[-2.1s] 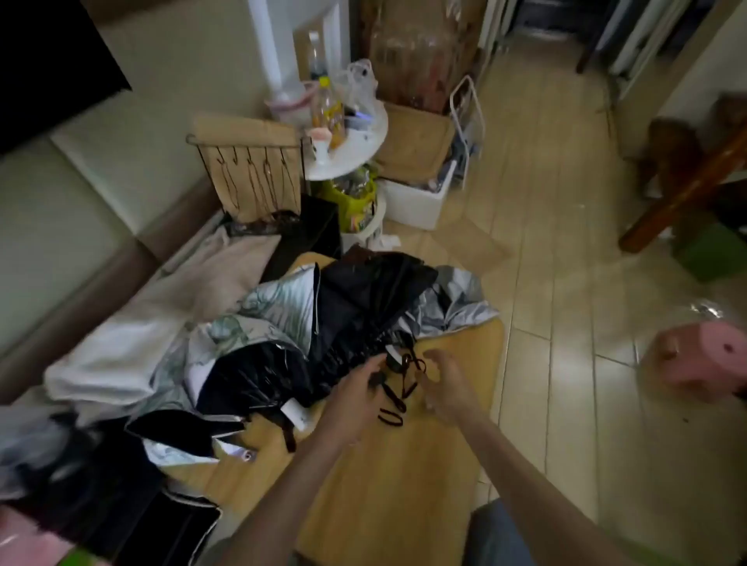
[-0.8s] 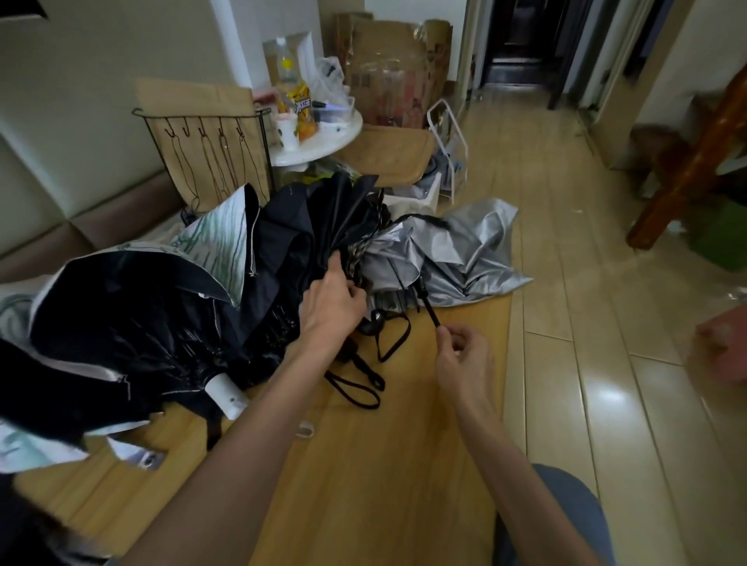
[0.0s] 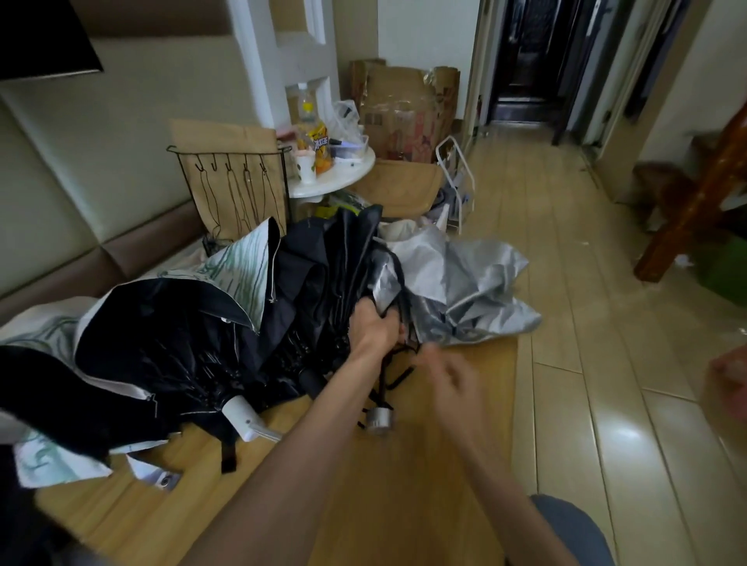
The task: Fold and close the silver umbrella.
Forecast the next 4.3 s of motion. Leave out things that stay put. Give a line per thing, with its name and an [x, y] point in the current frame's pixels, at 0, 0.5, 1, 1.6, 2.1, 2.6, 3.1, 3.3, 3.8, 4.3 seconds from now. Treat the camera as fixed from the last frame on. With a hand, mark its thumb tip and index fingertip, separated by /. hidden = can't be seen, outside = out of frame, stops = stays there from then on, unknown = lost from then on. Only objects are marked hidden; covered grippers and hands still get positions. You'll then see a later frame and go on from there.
silver folding umbrella: [438, 292] [403, 277] [430, 271] [449, 211] [351, 226] [299, 264] [269, 309] [248, 311] [291, 294] [292, 291]
left hand: [390, 308]/[389, 311] [408, 338]/[409, 324] [345, 322]/[334, 303] [357, 330]/[358, 291] [272, 228]/[273, 231] [293, 293]/[270, 278] [243, 338]/[222, 310] [244, 345]/[220, 321] [238, 348]/[228, 311] [285, 323]/[274, 299]
right hand: [427, 349]/[417, 354] [373, 291]/[391, 281] [429, 274]/[447, 286] [445, 204]/[472, 216] [339, 244]/[349, 225] [272, 359]/[257, 297] [276, 333]/[337, 299] [213, 335]/[260, 310] [308, 310]/[335, 295] [277, 327]/[289, 294]

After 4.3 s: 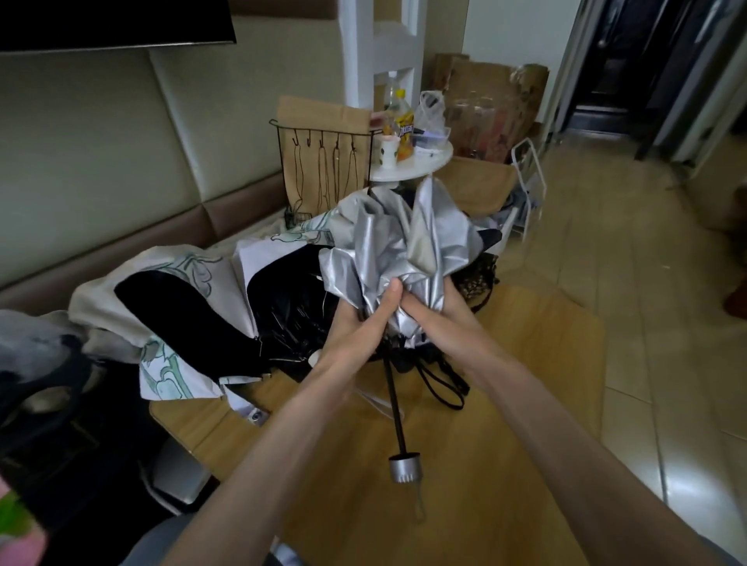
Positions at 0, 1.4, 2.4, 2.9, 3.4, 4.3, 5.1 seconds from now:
silver folding umbrella: [397, 257] [413, 282] [407, 288] [432, 270] [383, 278] [381, 281] [363, 285]
left hand: [406, 279]/[386, 260] [412, 293]/[396, 284] [413, 309]/[405, 298] [404, 289]/[373, 264] [440, 300]/[417, 305] [426, 331]/[395, 318] [402, 326]/[392, 334]
right hand: [390, 285]/[398, 258] [415, 304]/[429, 284] [404, 306]/[406, 296] [426, 284]/[435, 268] [386, 310]/[396, 282] [356, 276]/[412, 249] [349, 296]/[381, 240]

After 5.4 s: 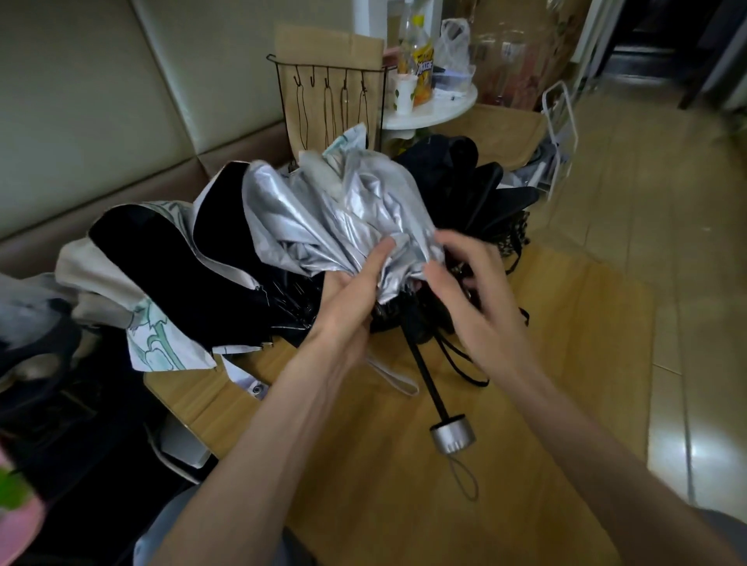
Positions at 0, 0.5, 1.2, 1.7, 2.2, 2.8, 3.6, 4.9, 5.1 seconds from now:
silver folding umbrella: [356, 228] [333, 235] [344, 247] [345, 250] [347, 251] [339, 247] [355, 261] [388, 249] [391, 259]
left hand: [404, 226]/[381, 260] [378, 246]/[391, 250] [387, 257]/[388, 277] [397, 244]/[409, 267] [401, 254]/[405, 275] [385, 266]/[404, 270] [398, 272]/[401, 288] [417, 252]/[408, 268] [384, 254]/[410, 270]
right hand: [431, 268]/[430, 236] [491, 330]/[460, 320] [443, 309]/[441, 298] [398, 333]/[418, 310] [398, 332]/[417, 320] [391, 352]/[407, 305] [469, 274]/[448, 277] [417, 250]/[418, 242] [444, 249]/[442, 242]

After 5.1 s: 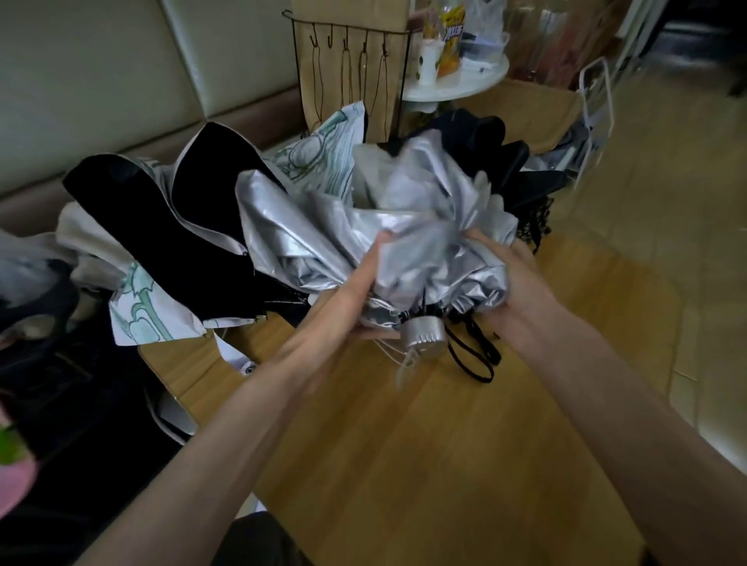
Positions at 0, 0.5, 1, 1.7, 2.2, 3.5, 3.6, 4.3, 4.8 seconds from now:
silver folding umbrella: [397, 239] [403, 247] [448, 222] [351, 227] [346, 232] [364, 234] [359, 238] [359, 242] [292, 178]
left hand: [387, 232]/[416, 252] [398, 286]/[403, 270] [365, 270]/[339, 246] [355, 266]/[319, 245] [330, 254]/[311, 253] [343, 286]/[339, 258] [340, 280]/[347, 248] [317, 274]/[338, 288] [269, 249]/[263, 224]
right hand: [455, 232]/[454, 224] [396, 256]/[408, 229] [454, 234]/[479, 209] [457, 247]/[439, 216] [390, 291]/[405, 204] [355, 233]/[335, 183] [340, 230]/[334, 186] [426, 201]/[438, 184] [332, 216]/[387, 176]

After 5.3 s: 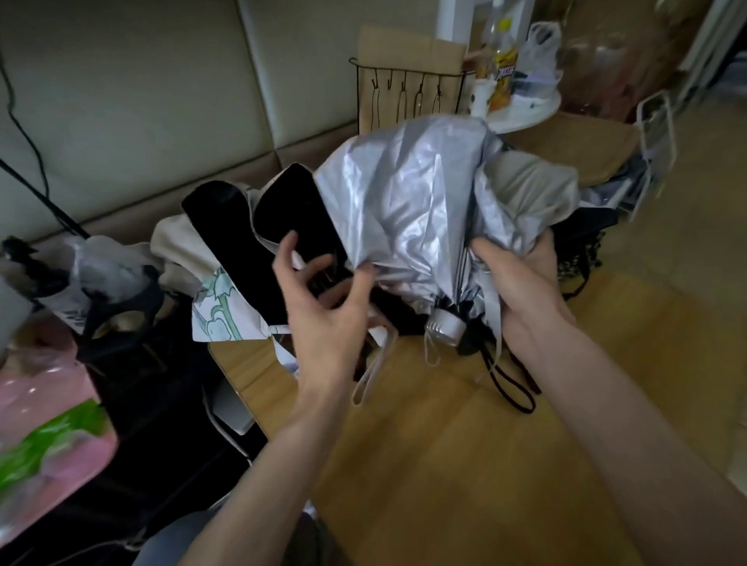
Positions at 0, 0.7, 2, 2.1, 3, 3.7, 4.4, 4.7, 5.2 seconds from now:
silver folding umbrella: [441, 216] [372, 245] [384, 238] [399, 237] [414, 239] [419, 242] [422, 244] [419, 242] [439, 244]
left hand: [367, 262]/[296, 232] [352, 263]/[374, 285] [347, 271]/[329, 244] [345, 269]/[319, 244] [364, 253]/[325, 234] [383, 263]/[332, 241] [390, 271]/[325, 246] [388, 268]/[322, 245] [417, 268]/[345, 243]
right hand: [467, 246]/[500, 217] [371, 266]/[389, 228] [449, 268]/[439, 266] [503, 235]/[483, 229] [503, 291]/[499, 292] [510, 278]/[504, 253] [540, 258]/[531, 260] [545, 247]/[521, 257] [570, 261]/[557, 255]

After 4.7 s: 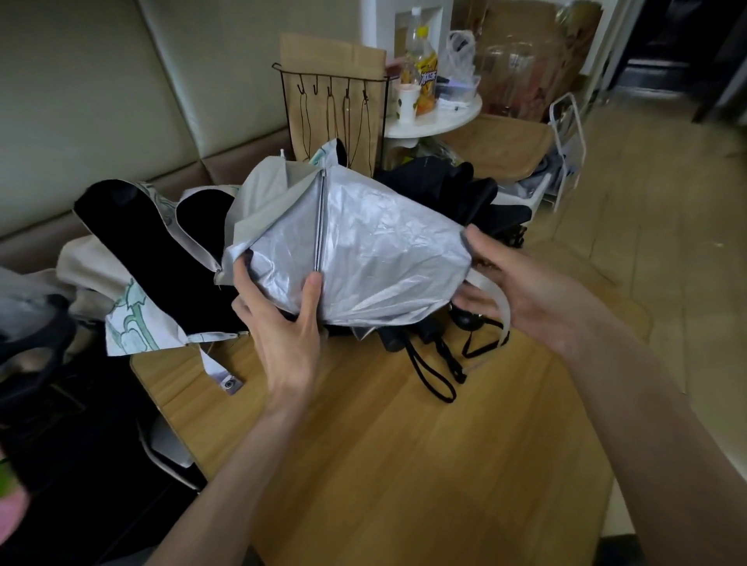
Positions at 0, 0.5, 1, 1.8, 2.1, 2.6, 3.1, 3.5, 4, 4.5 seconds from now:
silver folding umbrella: [344, 245] [365, 245] [363, 247] [323, 260] [316, 284] [304, 253] [319, 224] [294, 243] [309, 242] [281, 245]
left hand: [316, 274]/[246, 255] [346, 270]/[270, 251] [340, 274]/[266, 255] [385, 321]/[308, 272] [328, 309]/[273, 277] [302, 307]/[238, 283] [297, 308]/[203, 263] [336, 323]/[254, 264] [342, 331]/[241, 263] [283, 300]/[259, 281]
right hand: [460, 241]/[444, 252] [486, 252]/[476, 247] [505, 228]/[495, 231] [341, 210]/[323, 219] [269, 217]/[248, 193] [295, 254]/[364, 245] [316, 223]/[330, 205] [264, 261]/[307, 231] [293, 254]/[334, 233] [260, 291]/[278, 251]

